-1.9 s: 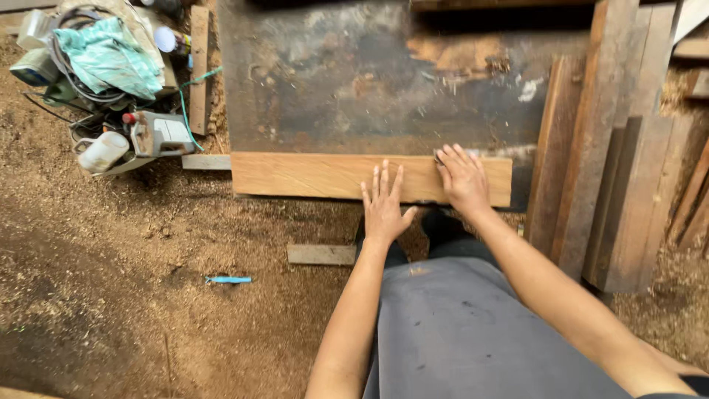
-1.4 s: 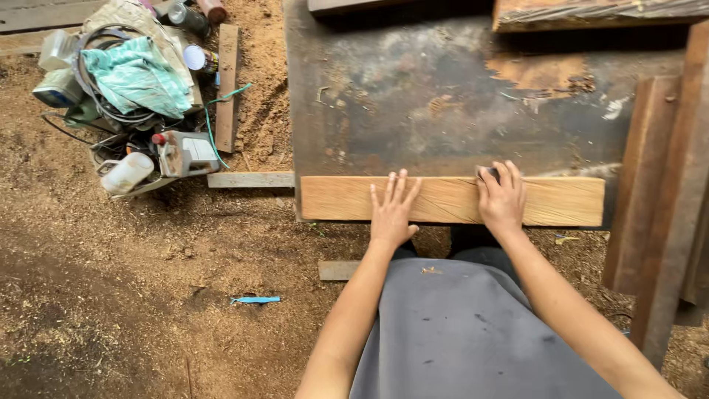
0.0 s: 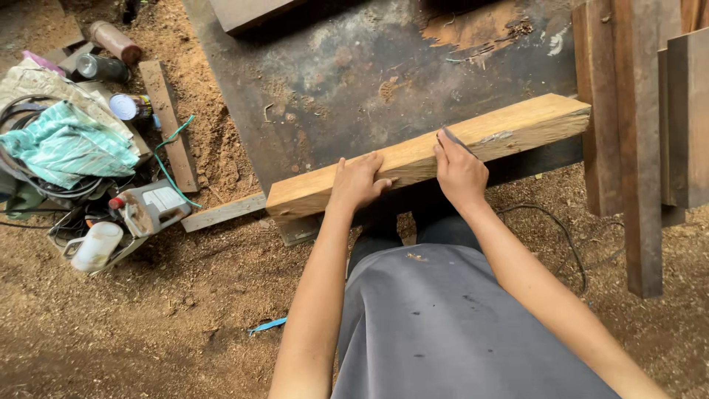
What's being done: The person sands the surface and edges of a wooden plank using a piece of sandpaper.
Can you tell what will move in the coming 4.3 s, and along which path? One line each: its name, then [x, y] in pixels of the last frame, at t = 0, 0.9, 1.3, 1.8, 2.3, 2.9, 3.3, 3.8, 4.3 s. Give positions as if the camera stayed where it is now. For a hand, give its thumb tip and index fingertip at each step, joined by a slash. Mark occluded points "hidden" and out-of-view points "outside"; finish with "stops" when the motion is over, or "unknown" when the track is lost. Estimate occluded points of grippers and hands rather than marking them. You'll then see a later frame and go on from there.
piece of sandpaper: [455, 142] [426, 153] [394, 157] [410, 153] [417, 152] [396, 162] [421, 153] [520, 119] [511, 117]
left hand: [389, 182]/[381, 157] [372, 188]/[378, 158] [368, 182]/[370, 163] [365, 191]/[368, 164] [365, 192]/[367, 168] [365, 190]/[365, 168] [403, 196]/[389, 152] [451, 178]/[438, 129] [451, 164]/[452, 127]
right hand: [438, 146]/[440, 130] [412, 162]/[418, 142] [386, 169]/[388, 148] [400, 165]/[401, 143] [410, 161]/[411, 140] [395, 172]/[390, 150] [412, 164]/[413, 142] [497, 129]/[505, 109] [493, 136]/[487, 118]

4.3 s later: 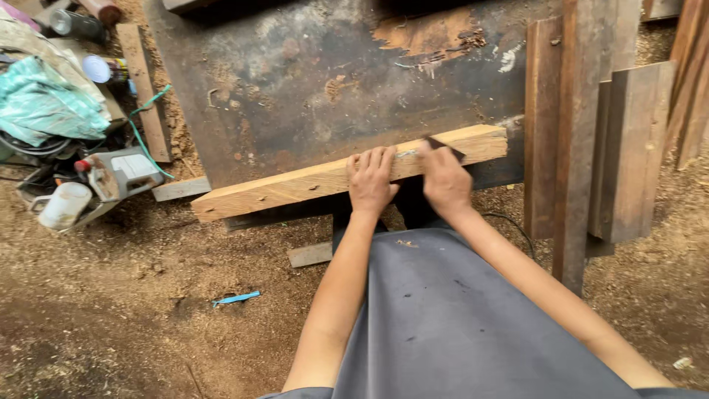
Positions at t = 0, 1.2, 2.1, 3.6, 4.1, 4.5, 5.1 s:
piece of sandpaper: [443, 150] [447, 148] [435, 154] [443, 150] [432, 157] [436, 153] [460, 121]
left hand: [391, 184]/[391, 150] [391, 181]/[393, 150] [392, 178]/[395, 148] [393, 178]/[394, 146] [412, 174]/[407, 139] [411, 163]/[405, 150] [407, 168]/[404, 151]
right hand: [425, 165]/[421, 147] [433, 160]/[432, 159] [430, 167]/[431, 163] [430, 156]/[436, 156] [425, 162]/[429, 159] [423, 159]/[429, 158] [445, 122]/[450, 122]

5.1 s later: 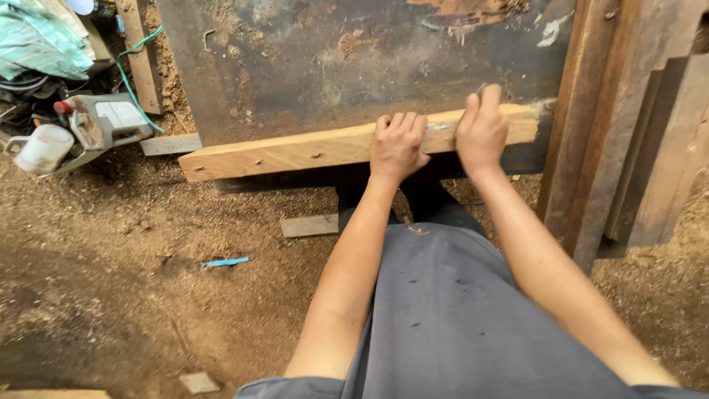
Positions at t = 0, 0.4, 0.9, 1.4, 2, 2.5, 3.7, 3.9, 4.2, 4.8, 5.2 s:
piece of sandpaper: [485, 95] [479, 89] [455, 109] [463, 103] [499, 88] [433, 135] [435, 129] [468, 122] [482, 121] [442, 142] [459, 132]
left hand: [419, 145]/[418, 125] [418, 143]/[419, 125] [421, 143]/[419, 124] [425, 141]/[423, 126] [421, 150]/[419, 127] [417, 144]/[421, 123] [409, 146]/[403, 125] [410, 154]/[404, 127] [410, 156]/[402, 126] [423, 156]/[428, 112] [418, 157]/[428, 121]
right hand: [468, 95]/[473, 96] [460, 100]/[463, 100] [446, 112]/[453, 107] [449, 117]/[454, 109] [472, 100]/[476, 101] [436, 138]/[434, 131] [427, 135]/[419, 123] [452, 135]/[443, 119] [468, 133]/[459, 125] [451, 150]/[446, 146] [459, 144]/[451, 142]

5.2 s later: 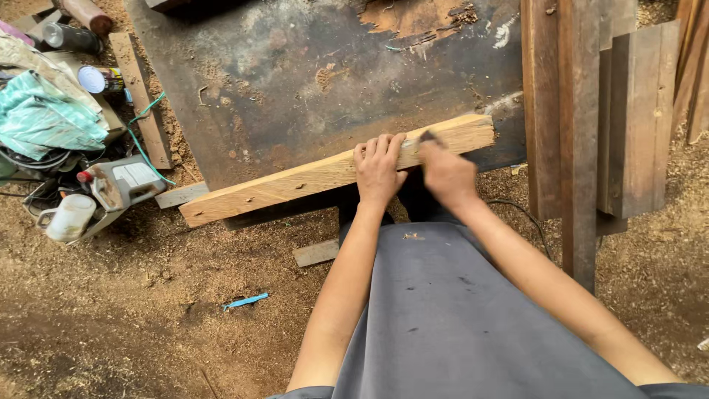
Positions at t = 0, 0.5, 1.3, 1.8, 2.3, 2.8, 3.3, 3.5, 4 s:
piece of sandpaper: [430, 141] [469, 127] [407, 139] [391, 154] [368, 147] [363, 151] [376, 145] [358, 151] [367, 147]
left hand: [399, 169]/[400, 135] [410, 177]/[401, 136] [359, 186]/[330, 146] [346, 201]/[331, 153] [332, 184]/[326, 153] [335, 184]/[329, 158] [339, 187]/[333, 162] stops
right hand: [431, 152]/[424, 151] [458, 142]/[456, 140] [396, 152]/[399, 150] [380, 160]/[386, 161] [359, 149]/[362, 151] [354, 153]/[359, 157] [361, 148]/[363, 154] [350, 153]/[355, 154] [357, 147]/[362, 152]

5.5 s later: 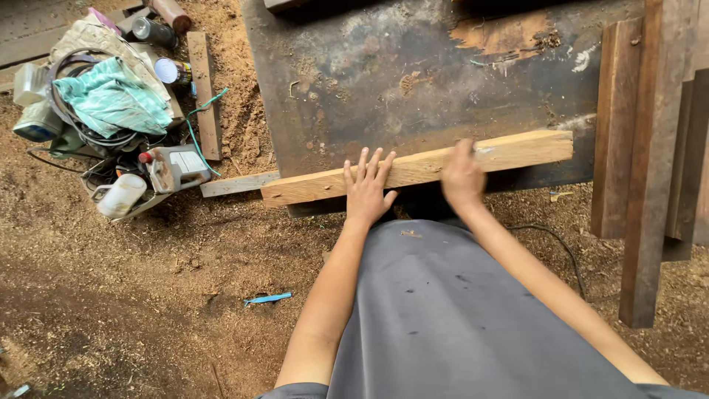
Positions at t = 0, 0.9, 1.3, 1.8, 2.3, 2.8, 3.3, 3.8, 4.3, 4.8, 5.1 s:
piece of sandpaper: [466, 147] [429, 161] [411, 157] [396, 162] [395, 150] [380, 154] [406, 151] [402, 152] [389, 153] [413, 150] [390, 153]
left hand: [396, 195]/[392, 154] [397, 189]/[378, 144] [384, 191]/[356, 149] [368, 183]/[355, 146] [366, 185]/[357, 146] [362, 195]/[358, 159] [348, 190]/[342, 158] [356, 194]/[352, 159] [357, 200]/[359, 161] [355, 199]/[356, 159] [355, 198]/[358, 155]
right hand: [456, 151]/[461, 152] [431, 175]/[435, 173] [410, 174]/[404, 171] [394, 176]/[393, 173] [390, 158]/[392, 153] [375, 156]/[381, 155] [397, 156]/[404, 157] [388, 156]/[393, 158] [382, 156]/[389, 156] [397, 152]/[404, 155] [379, 161]/[386, 157]

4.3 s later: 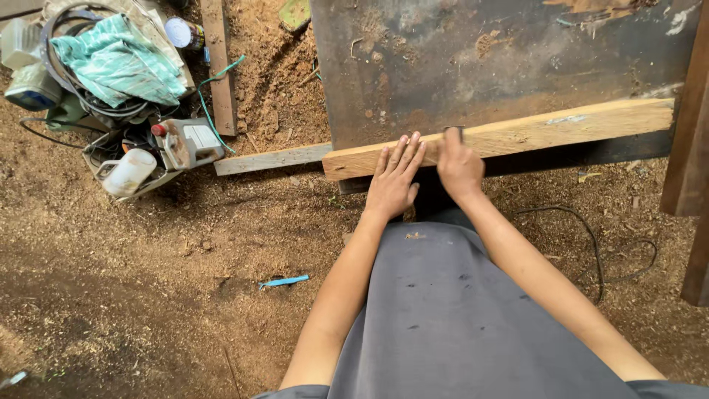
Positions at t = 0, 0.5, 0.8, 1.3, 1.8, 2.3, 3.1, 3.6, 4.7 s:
light wooden plank: [497, 139] [501, 139] [495, 142] [511, 135] [521, 130] [518, 120] [518, 133] stops
piece of sandpaper: [453, 134] [480, 131] [457, 134] [468, 128] [415, 134] [440, 118] [430, 137] [451, 122] [437, 135]
left hand: [415, 186]/[424, 143] [413, 184]/[422, 140] [412, 183]/[424, 136] [421, 171]/[406, 127] [405, 175]/[399, 127] [405, 175]/[400, 124] [401, 174]/[404, 132] [395, 173]/[406, 132] [392, 174]/[405, 131]
right hand: [445, 138]/[452, 138] [462, 133]/[468, 136] [444, 142]/[451, 138] [458, 136]/[459, 131] [411, 143]/[413, 141] [432, 131]/[434, 129] [423, 144]/[427, 141] [437, 131]/[441, 129] [432, 150]/[429, 151]

